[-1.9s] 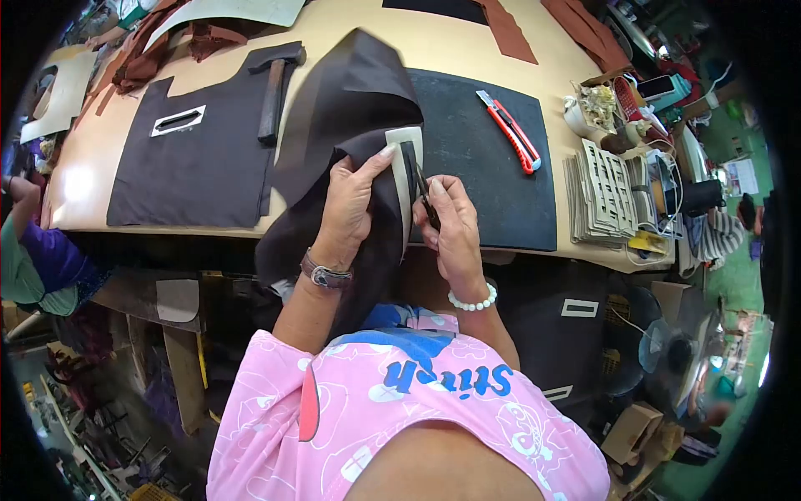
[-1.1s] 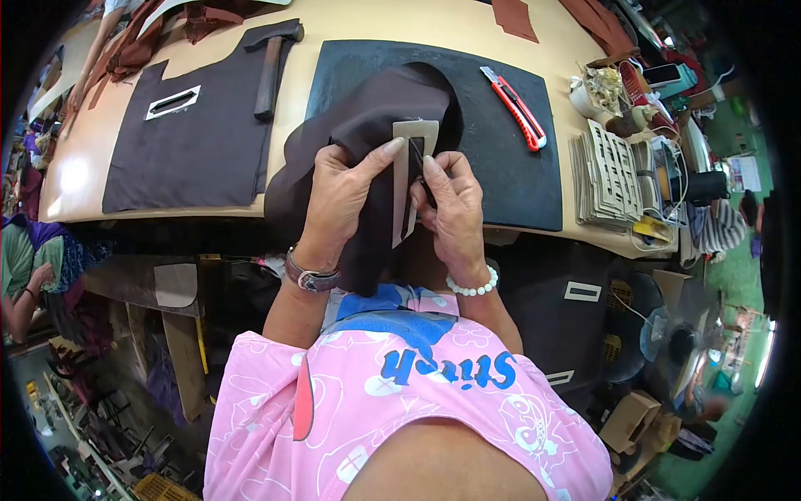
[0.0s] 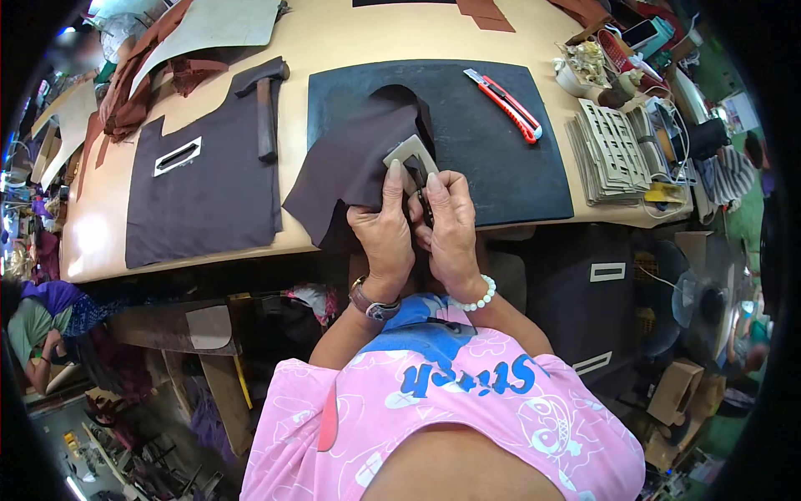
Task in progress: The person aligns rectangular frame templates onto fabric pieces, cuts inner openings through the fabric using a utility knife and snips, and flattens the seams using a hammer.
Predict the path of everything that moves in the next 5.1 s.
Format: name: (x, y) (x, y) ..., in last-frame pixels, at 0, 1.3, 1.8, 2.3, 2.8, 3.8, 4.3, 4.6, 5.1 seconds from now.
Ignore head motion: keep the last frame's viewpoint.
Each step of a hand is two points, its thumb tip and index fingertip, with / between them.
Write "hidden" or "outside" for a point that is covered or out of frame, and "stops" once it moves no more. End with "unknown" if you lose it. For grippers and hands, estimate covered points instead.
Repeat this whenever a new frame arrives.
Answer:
dark brown fabric panel with rectangular frame: (363, 163) (373, 149) (368, 146) (366, 144) (355, 148) (349, 164) (354, 165) (348, 167) (362, 198)
black thread snips: (422, 198) (523, 163) (533, 175) stops
left hand: (397, 170)/(399, 162) (398, 148)/(396, 143) (400, 151)/(400, 144) (405, 153)/(407, 147) (373, 135)/(376, 129) (429, 189)/(432, 182) (421, 189)/(433, 184) (423, 190)/(428, 185) (382, 184)/(377, 175)
right hand: (433, 177)/(430, 186) (500, 152)/(508, 140) (424, 150)/(420, 144) (412, 132)/(412, 123) (424, 188)/(425, 163) (464, 194)/(459, 161) (478, 189)/(483, 175) (456, 184)/(462, 150) (435, 180)/(443, 136)

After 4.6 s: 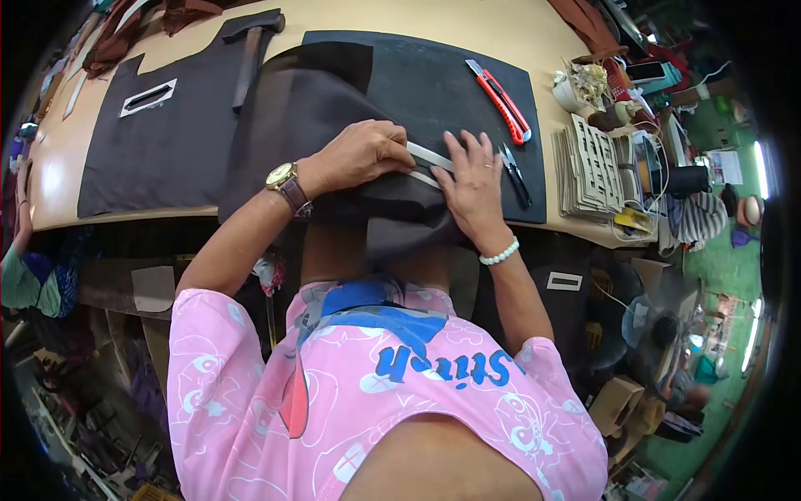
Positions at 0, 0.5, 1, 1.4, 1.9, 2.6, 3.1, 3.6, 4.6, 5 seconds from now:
dark brown fabric panel with rectangular frame: (328, 132) (336, 167) (336, 171) (309, 117) (286, 71) (365, 70) (379, 113) (377, 120) (354, 119) (341, 126)
left hand: (404, 169)/(409, 165) (362, 156)/(357, 144) (347, 156)/(340, 133) (345, 161)/(338, 142) (347, 118)/(312, 78) (373, 120)/(406, 95) (397, 164)/(396, 136) (382, 173)/(387, 162) (327, 200)/(325, 190) (323, 199)/(314, 188)
right hand: (437, 169)/(450, 136) (416, 162)/(435, 118) (380, 149)/(397, 104) (360, 152)/(355, 115) (308, 7)/outside (548, 56)/(580, 59) (425, 152)/(419, 132) (423, 170)/(415, 159) (384, 169)/(383, 121) (329, 186)/(327, 139)

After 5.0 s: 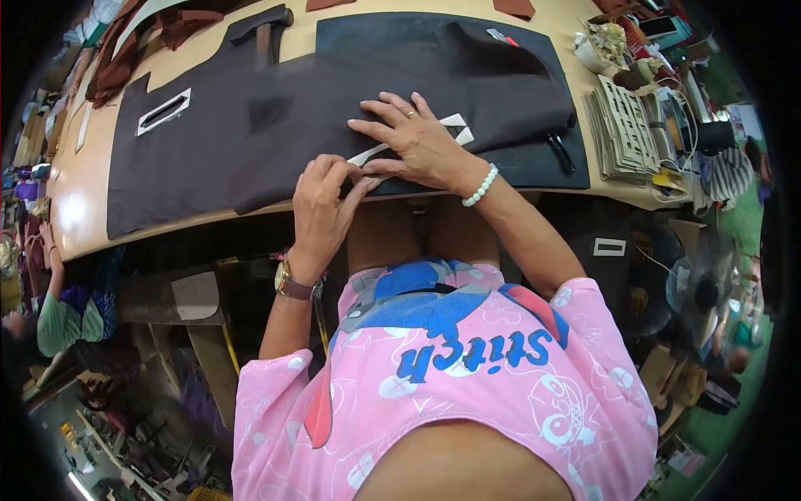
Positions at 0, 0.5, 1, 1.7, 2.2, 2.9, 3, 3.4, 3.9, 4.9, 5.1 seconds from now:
dark brown fabric panel with rectangular frame: (376, 106) (375, 102) (397, 106) (266, 108) outside (183, 79) (185, 97) (190, 144) (188, 147) (192, 131) (196, 142)
left hand: (368, 182)/(357, 172) (373, 207)/(350, 168) (307, 82)/(306, 66) (179, 63)/(179, 58) (95, 40)/(97, 39) (105, 172)/(98, 163) (108, 178)/(100, 172) (121, 207)/(109, 209) (154, 124)/(149, 117) (174, 112)/(158, 107) (194, 89)/(176, 78)
right hand: (372, 170)/(363, 122) (370, 178)/(357, 130) (336, 58)/(333, 30) (273, 60)/(272, 48) outside (280, 74)/(258, 68) (275, 91)/(253, 85) (259, 149)/(240, 141) (255, 165)/(246, 151) (244, 64)/(243, 28) (248, 62)/(252, 27)

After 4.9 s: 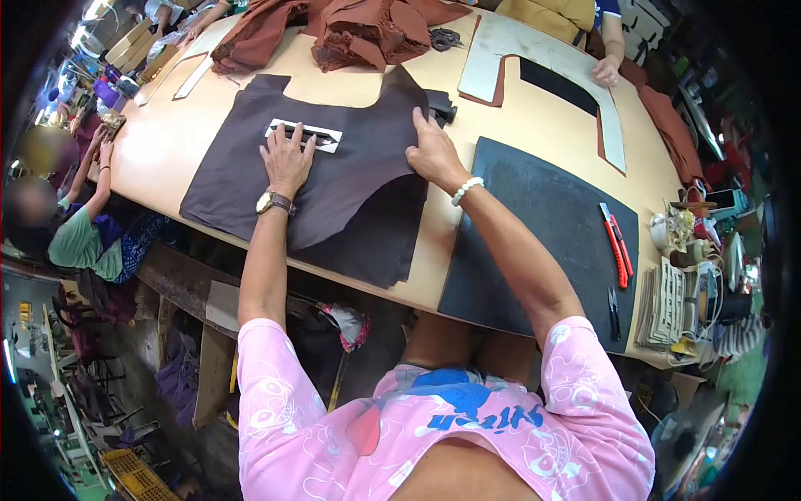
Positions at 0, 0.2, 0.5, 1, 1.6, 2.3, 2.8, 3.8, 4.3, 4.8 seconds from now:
wooden-handled hammer: (438, 125) (438, 125) (438, 125) (426, 154) (465, 125) (416, 126) (417, 138) stops
left hand: (311, 141)/(297, 125) (348, 135)/(334, 112) (383, 149)/(368, 123) unknown
right hand: (413, 149)/(421, 108) (413, 146)/(425, 109) (413, 138)/(424, 105) (417, 155)/(442, 123) (453, 126)/(469, 100) (398, 136)/(419, 119) (547, 334)/(558, 323) (584, 437)/(595, 427) (587, 444)/(603, 427) (585, 451)/(596, 447)

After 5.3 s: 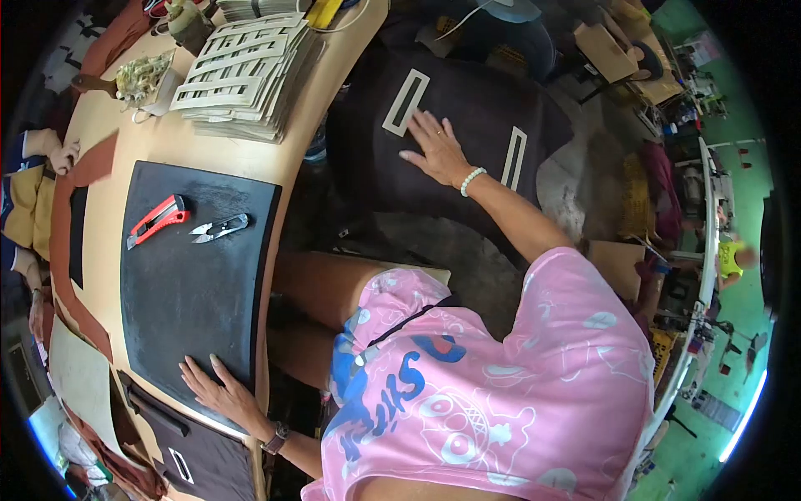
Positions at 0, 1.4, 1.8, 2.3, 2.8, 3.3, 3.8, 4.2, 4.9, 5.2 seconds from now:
dark brown fabric panel with rectangular frame: (432, 140) (441, 137) (413, 142) (168, 314) (77, 386) (189, 366) (190, 355) (190, 342) (199, 346) (198, 343)
black thread snips: (219, 228) (219, 228) (219, 228) (219, 228) (219, 228) (219, 228) (219, 228) (233, 174) (210, 250) (201, 263)
left hand: (212, 359)/(186, 357) (211, 359)/(185, 357) (213, 359)/(176, 363) (196, 385)/(146, 368) unknown
right hand: (406, 151)/(415, 117) (494, 103)/(511, 98) (448, 98)/(431, 86) (135, 308)/(113, 277) unknown

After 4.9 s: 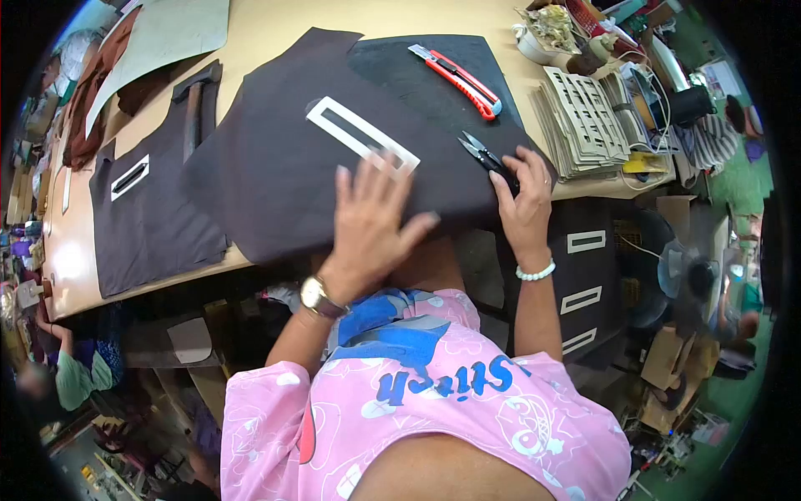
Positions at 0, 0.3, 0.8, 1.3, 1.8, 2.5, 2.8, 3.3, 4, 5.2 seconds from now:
black thread snips: (489, 162) (472, 156) stops
red utility knife: (458, 80) (458, 80) (458, 80) (449, 77) (384, 103) (363, 116) (362, 115) (363, 114) (343, 93) (421, 159)
left hand: (431, 221)/(404, 160) (370, 166)/(322, 119) (411, 173)/(403, 130) (360, 154)/(309, 109) (362, 146)/(312, 100) (362, 147)/(312, 101) unknown
right hand: (497, 172)/(512, 155) (505, 66)/(464, 51) (497, 106)/(398, 89) (454, 75)/(467, 61) (384, 122)/(380, 86) (369, 131)/(351, 103) (370, 132)/(352, 102) (370, 130)/(352, 99) (349, 99)/(333, 85) (435, 182)/(413, 145)

